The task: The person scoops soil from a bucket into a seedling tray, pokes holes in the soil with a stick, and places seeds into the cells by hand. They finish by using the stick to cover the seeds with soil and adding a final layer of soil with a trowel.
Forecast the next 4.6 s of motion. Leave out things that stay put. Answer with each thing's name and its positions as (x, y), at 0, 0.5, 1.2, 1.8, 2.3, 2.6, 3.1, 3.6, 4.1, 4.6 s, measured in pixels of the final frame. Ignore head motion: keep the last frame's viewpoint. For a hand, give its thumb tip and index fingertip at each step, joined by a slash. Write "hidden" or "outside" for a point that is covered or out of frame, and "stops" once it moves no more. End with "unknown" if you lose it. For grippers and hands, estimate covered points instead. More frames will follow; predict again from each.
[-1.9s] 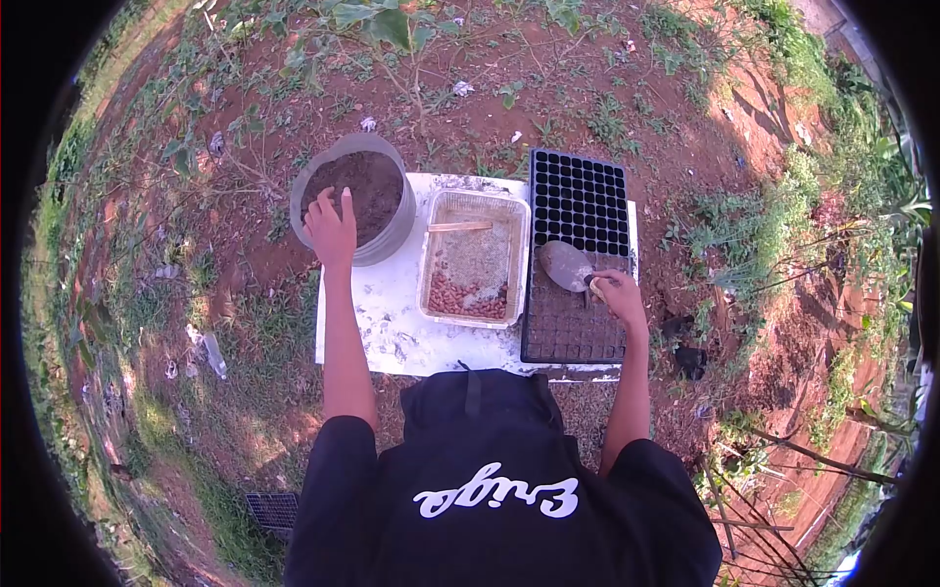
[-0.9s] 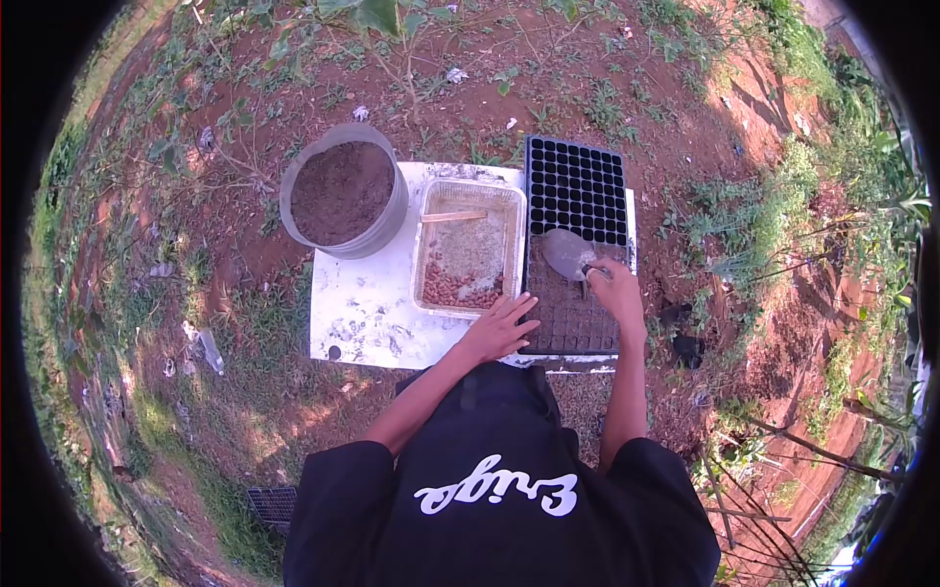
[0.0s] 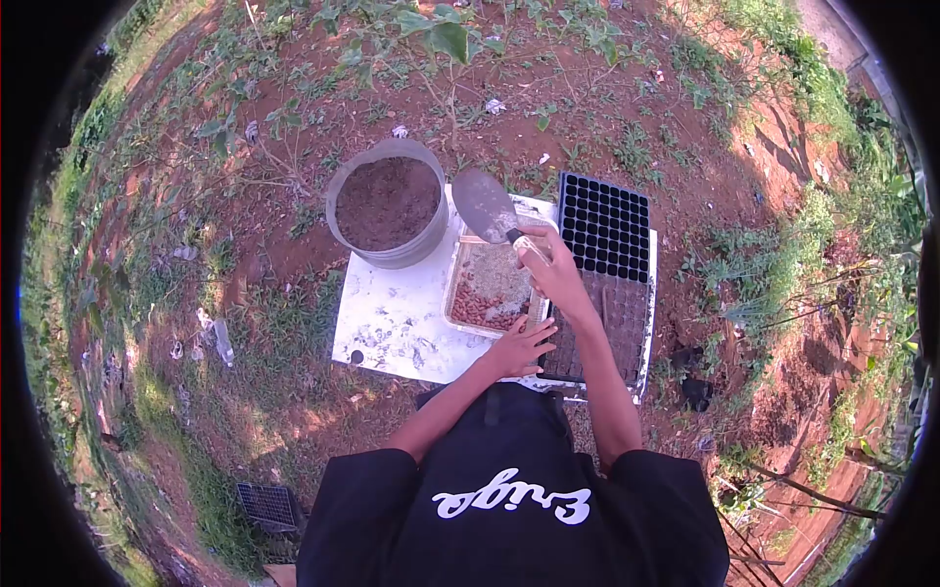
metal trowel with wooden handle: (495, 217) (390, 210) stops
short dark stick: (609, 313) (609, 313) (596, 296) (578, 282) (581, 273) (582, 267) (583, 270) (582, 267) (572, 272) (576, 276)
right hand: (522, 251)/(523, 235) (478, 248)/(484, 226) (588, 303)/(590, 298) (578, 295)/(573, 289) (578, 286)/(575, 279) (579, 280)/(577, 276) (580, 281)/(578, 276) (575, 281)/(574, 276) (560, 286)/(563, 280) (568, 286)/(573, 283)

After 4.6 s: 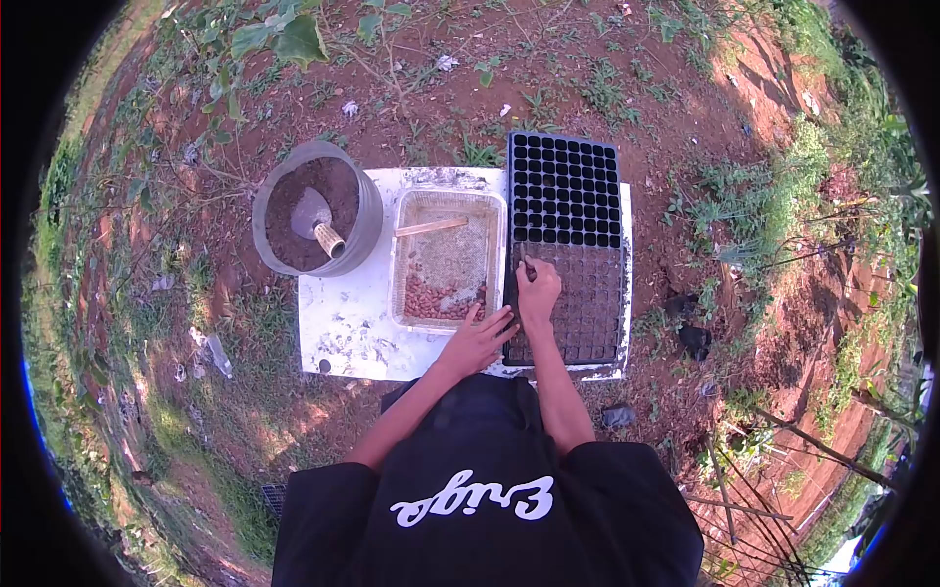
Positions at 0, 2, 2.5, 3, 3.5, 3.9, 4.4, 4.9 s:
right hand: (526, 264)/(532, 259) (535, 259)/(532, 255) (537, 257)/(533, 253) (537, 253)/(534, 248) (537, 257)/(535, 252) (539, 257)/(536, 252) (545, 256)/(545, 251) (535, 261)/(536, 257)

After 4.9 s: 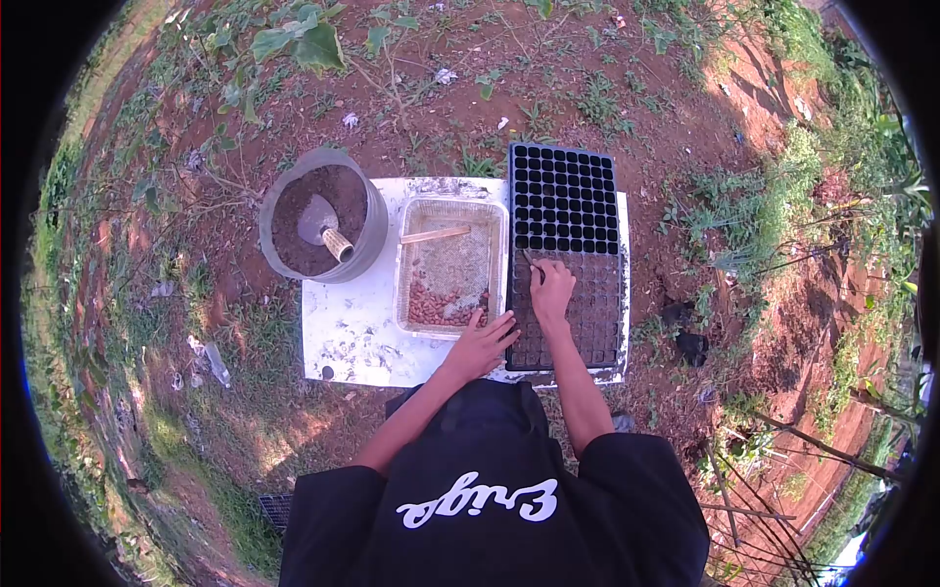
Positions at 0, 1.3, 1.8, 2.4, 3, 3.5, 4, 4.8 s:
short dark stick: (532, 263) (553, 263) (558, 272) (546, 266) (533, 265) (522, 264) (531, 264) (530, 270)
right hand: (537, 268)/(537, 264) (559, 268)/(560, 263) (559, 280)/(564, 277) (543, 271)/(551, 268) unknown

